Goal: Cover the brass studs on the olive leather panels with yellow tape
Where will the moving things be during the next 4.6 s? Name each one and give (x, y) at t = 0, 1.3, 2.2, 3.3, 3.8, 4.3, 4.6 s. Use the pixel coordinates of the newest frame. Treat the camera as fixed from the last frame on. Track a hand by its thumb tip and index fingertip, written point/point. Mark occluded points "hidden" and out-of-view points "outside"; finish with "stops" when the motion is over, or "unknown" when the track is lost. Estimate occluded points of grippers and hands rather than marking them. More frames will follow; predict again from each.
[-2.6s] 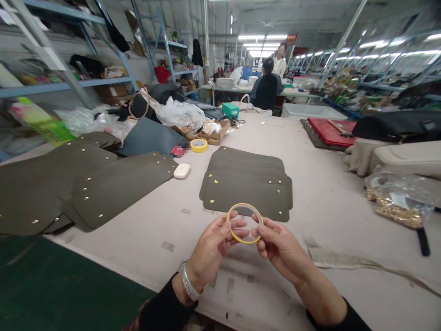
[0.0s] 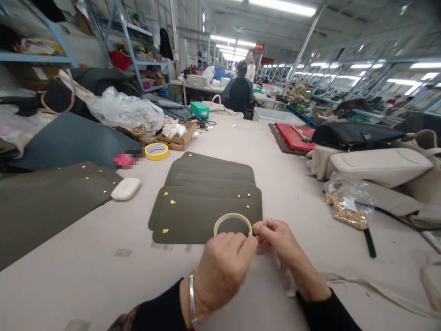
thin yellow tape roll: (233, 231) (221, 224) (226, 229) (224, 226) (223, 225) (223, 225) (217, 224)
olive leather panel with studs: (205, 222) (205, 222) (205, 222) (205, 222) (205, 222) (205, 222) (193, 257)
left hand: (249, 247)/(248, 254) (234, 240)/(233, 245) (240, 244)/(246, 224) (239, 244)/(238, 247) (236, 243)/(236, 247) (233, 240)/(236, 244) (231, 231)/(238, 214)
right hand: (252, 226)/(255, 231) (252, 236)/(249, 241) (250, 243)/(242, 243) (249, 218)/(247, 221) (256, 216)/(254, 215) (249, 216)/(248, 218) (246, 242)/(243, 244)

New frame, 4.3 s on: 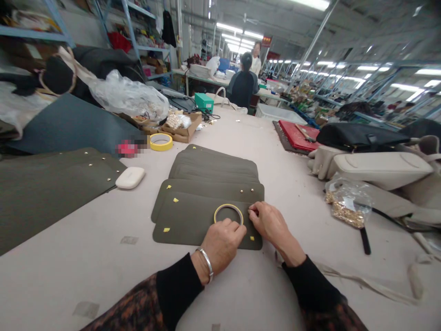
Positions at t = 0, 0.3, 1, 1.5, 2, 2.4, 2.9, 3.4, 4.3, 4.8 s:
thin yellow tape roll: (228, 218) (225, 217) (224, 217) (217, 215) (217, 215) (213, 209) (220, 213) (231, 219) (222, 211) (218, 212)
olive leather panel with studs: (207, 222) (201, 247) (200, 248) (200, 248) (200, 248) (200, 248) (193, 279) (169, 301) stops
olive leather panel with studs: (209, 194) (209, 194) (209, 194) (209, 194) (209, 194) (209, 194) (202, 216) (199, 213) stops
left hand: (238, 233)/(240, 237) (239, 224)/(247, 208) (238, 225)/(239, 230) (229, 230)/(230, 234) (230, 229)/(231, 233) (227, 222)/(228, 224) (232, 221)/(241, 213) (245, 231)/(251, 218) (234, 226)/(232, 229) unknown
right hand: (253, 211)/(251, 212) (252, 235)/(248, 237) (251, 229)/(245, 231) (244, 218)/(244, 222) (247, 216)/(248, 204) (244, 220)/(241, 222) (248, 228)/(243, 231) (255, 229)/(248, 231) (244, 213)/(244, 217) unknown

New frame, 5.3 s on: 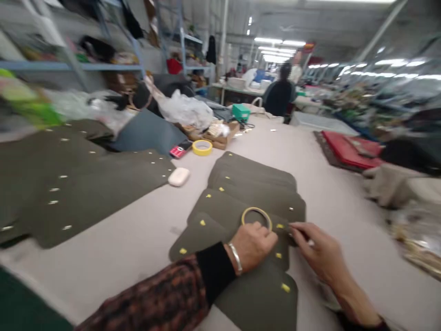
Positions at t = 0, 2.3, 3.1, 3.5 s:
thin yellow tape roll: (256, 221) (283, 229) (262, 224) (265, 225)
left hand: (277, 244)/(272, 245) (309, 257)/(302, 254) (278, 240)/(276, 242) (277, 243)/(275, 243)

